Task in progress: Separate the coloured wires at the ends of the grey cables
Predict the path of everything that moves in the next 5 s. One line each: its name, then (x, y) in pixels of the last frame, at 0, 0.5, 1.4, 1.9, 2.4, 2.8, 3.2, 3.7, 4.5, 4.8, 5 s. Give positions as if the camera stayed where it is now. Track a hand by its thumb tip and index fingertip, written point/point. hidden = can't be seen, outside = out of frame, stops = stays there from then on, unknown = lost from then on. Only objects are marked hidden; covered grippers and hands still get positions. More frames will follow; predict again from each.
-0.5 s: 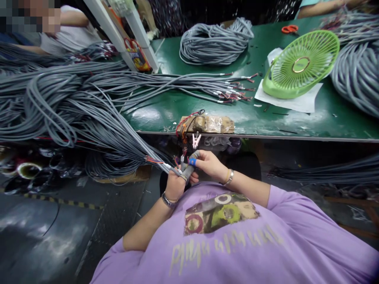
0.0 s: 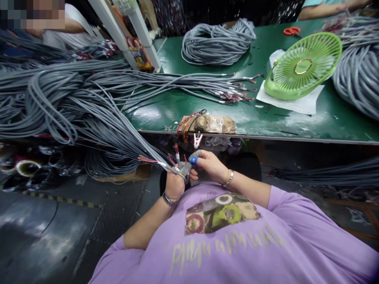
left hand: (191, 164)/(192, 168) (191, 164)/(192, 168) (187, 161)/(188, 165) (188, 163)/(189, 166) (190, 165)/(189, 169) (195, 172)/(191, 180) (197, 173)/(192, 182) (197, 159)/(195, 166) (199, 155)/(197, 159) (198, 156)/(197, 162) (198, 157)/(195, 164)
right hand: (189, 159)/(193, 160) (188, 158)/(191, 160) (194, 161)/(195, 162) (191, 159)/(196, 161) (200, 153)/(200, 153) (191, 166)/(192, 165) (188, 163)/(191, 161) (199, 133)/(192, 144) (202, 129)/(193, 141) (206, 130)/(193, 140) (203, 131)/(193, 139)

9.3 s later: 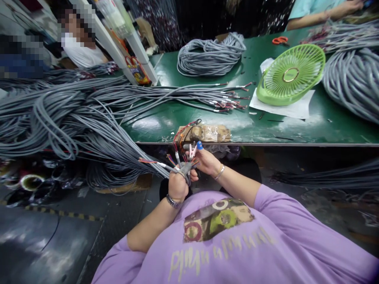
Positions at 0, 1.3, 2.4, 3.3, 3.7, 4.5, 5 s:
bunch of grey cables with coloured wire ends: (132, 148) (131, 149) (129, 152) (132, 152) (131, 153) (133, 152) (128, 155)
left hand: (192, 162)/(191, 167) (189, 161)/(187, 164) (190, 165)/(189, 169) (196, 171)/(196, 177) (195, 171)/(195, 173) (198, 175)/(196, 178) (186, 171)/(188, 173)
right hand: (195, 141)/(190, 151) (196, 141)/(190, 149) (199, 144)/(190, 151) (193, 162)/(193, 165) (196, 162)/(199, 162) (191, 169)/(195, 169) (188, 167)/(192, 168)

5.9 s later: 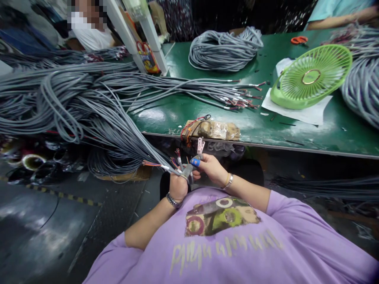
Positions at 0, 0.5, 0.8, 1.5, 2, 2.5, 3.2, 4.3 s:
bunch of grey cables with coloured wire ends: (136, 144) (136, 145) (136, 144) (135, 144) (135, 144) (135, 143) (135, 144) (138, 135)
left hand: (191, 166)/(193, 169) (193, 168)/(194, 171) (197, 170)/(197, 175) (191, 166)/(190, 169) (191, 166)/(191, 169) (190, 165)/(189, 168) (191, 167)/(191, 169) (201, 159)/(201, 164)
right hand: (192, 161)/(196, 163) (189, 163)/(191, 164) (189, 167)/(192, 166) (193, 166)/(193, 162) (192, 163)/(195, 164) (194, 169)/(198, 167) (195, 161)/(196, 159) (205, 139)/(200, 150)

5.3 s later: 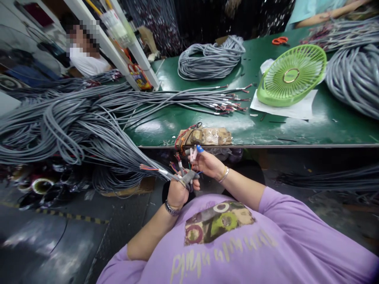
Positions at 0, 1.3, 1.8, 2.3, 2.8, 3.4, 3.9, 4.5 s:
right hand: (197, 144)/(189, 154) (197, 144)/(190, 154) (195, 142)/(191, 151) (195, 142)/(192, 151) (198, 142)/(191, 151) (195, 144)/(189, 153) (195, 144)/(190, 151) (195, 167)/(200, 168)

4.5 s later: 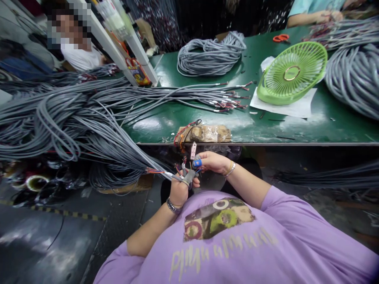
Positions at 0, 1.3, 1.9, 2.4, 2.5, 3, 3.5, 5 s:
left hand: (194, 171)/(194, 175) (193, 171)/(194, 175) (190, 167)/(193, 170) (196, 164)/(198, 169) (196, 164)/(197, 169) (196, 165)/(197, 170) (193, 166)/(194, 169) (190, 169)/(193, 172)
right hand: (194, 164)/(199, 165) (190, 167)/(193, 168) (198, 148)/(197, 156) (197, 142)/(192, 154) (197, 141)/(190, 152) (198, 139)/(189, 150) (196, 142)/(189, 150) (195, 142)/(189, 150)

